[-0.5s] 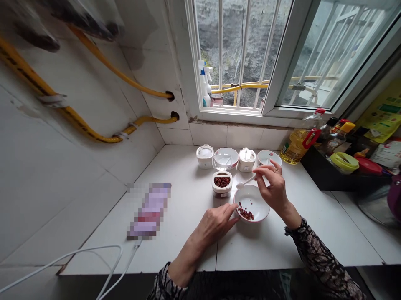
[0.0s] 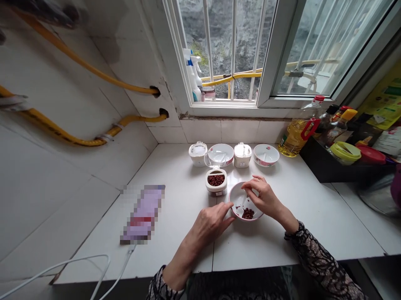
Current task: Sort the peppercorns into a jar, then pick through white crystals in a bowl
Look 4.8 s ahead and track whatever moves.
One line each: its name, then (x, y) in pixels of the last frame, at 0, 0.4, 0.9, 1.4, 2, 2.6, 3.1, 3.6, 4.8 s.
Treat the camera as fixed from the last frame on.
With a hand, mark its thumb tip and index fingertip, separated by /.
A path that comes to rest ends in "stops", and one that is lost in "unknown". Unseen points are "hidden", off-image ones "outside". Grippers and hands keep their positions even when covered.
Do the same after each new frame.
small white plastic spoon: (244, 201) (250, 197) (250, 196) (250, 194) (251, 188) (250, 187) (248, 186) (248, 184) (245, 197)
right hand: (245, 188)/(241, 192) (254, 184)/(248, 186) (256, 181)/(252, 183) (255, 179)/(252, 181) (260, 178)/(257, 179) (259, 182)/(257, 181) (257, 184)/(256, 181) (258, 182)/(258, 179) (251, 185)/(245, 189)

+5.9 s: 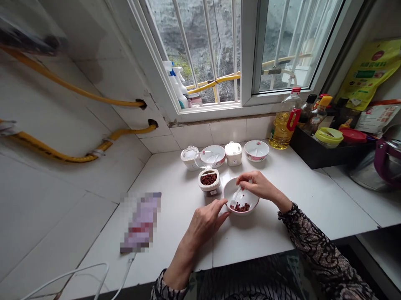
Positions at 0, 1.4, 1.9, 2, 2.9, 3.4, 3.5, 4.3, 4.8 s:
small white plastic spoon: (236, 197) (220, 168) (245, 190) (243, 197) (239, 190) (240, 187) (240, 186) (211, 170) (234, 184)
right hand: (242, 183)/(236, 187) (233, 164)/(227, 167) (250, 179)/(245, 185) (247, 184)/(243, 191) (246, 177)/(244, 182) (246, 176)/(244, 179) (246, 176)/(244, 178) (223, 168)/(215, 172) (242, 178)/(238, 183)

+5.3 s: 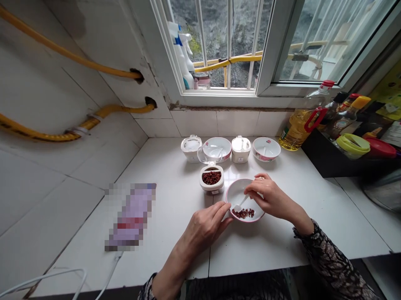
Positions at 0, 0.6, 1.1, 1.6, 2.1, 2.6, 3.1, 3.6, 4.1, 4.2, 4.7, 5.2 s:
small white plastic spoon: (241, 203) (246, 196) (246, 193) (245, 191) (240, 199) (245, 192) (242, 201) (246, 196) (226, 168) (222, 170) (247, 183) (251, 193)
right hand: (251, 191)/(245, 197) (255, 183)/(251, 187) (256, 181)/(253, 184) (254, 183)/(247, 187) (251, 188)/(246, 193) (256, 180)/(253, 184) (250, 190)/(246, 195) (255, 185)/(253, 187) (240, 161)/(234, 164) (234, 165)/(227, 169) (255, 177)/(250, 182) (260, 184)/(254, 190)

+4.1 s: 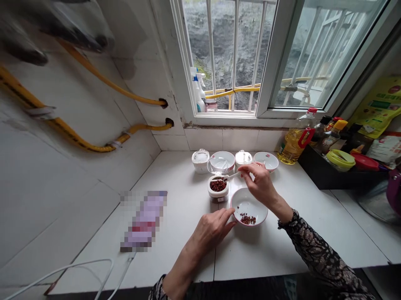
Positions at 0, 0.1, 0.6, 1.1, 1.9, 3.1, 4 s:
small white plastic spoon: (231, 176) (228, 177) (249, 190) (252, 200) (247, 205) (219, 180) (220, 174)
right hand: (243, 171)/(238, 173) (238, 173)/(232, 177) (256, 185)/(251, 189) (260, 192)/(254, 197) (255, 192)/(252, 198) (231, 184)/(223, 188) (235, 176)/(223, 180)

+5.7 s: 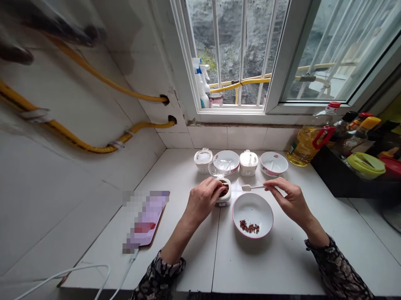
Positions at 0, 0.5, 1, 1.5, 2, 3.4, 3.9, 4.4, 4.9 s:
small white plastic spoon: (253, 187) (256, 200) (262, 215) (258, 208) (247, 213) (225, 185) (252, 200) (247, 216) (250, 207)
left hand: (223, 186)/(222, 190) (223, 185)/(223, 184) (237, 233)/(240, 219) (236, 220)/(235, 218) (234, 219)/(235, 218) (241, 227)/(236, 220) stops
right hand: (269, 185)/(263, 186) (268, 193)/(263, 196) (268, 202)/(263, 208) (264, 198)/(260, 202) (260, 206)/(252, 209) (242, 186)/(233, 186) (259, 193)/(253, 196) (254, 205)/(247, 209) (260, 194)/(256, 197)

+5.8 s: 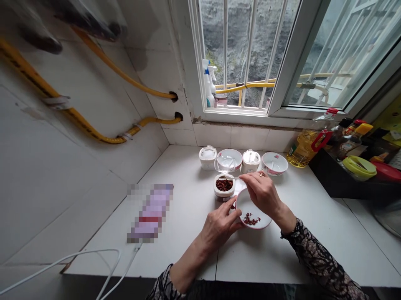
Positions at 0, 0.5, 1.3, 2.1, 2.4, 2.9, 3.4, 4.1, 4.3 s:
small white plastic spoon: (232, 178) (258, 199) (253, 202) (236, 180) (248, 186) (261, 204) (251, 208) (252, 188) (243, 180)
right hand: (246, 181)/(236, 180) (264, 190)/(258, 192) (263, 191)/(258, 193) (249, 185)/(240, 182) (261, 182)/(253, 181) (266, 195)/(261, 199) (257, 196)/(254, 203) (263, 182)/(260, 182) (256, 179)/(251, 179)

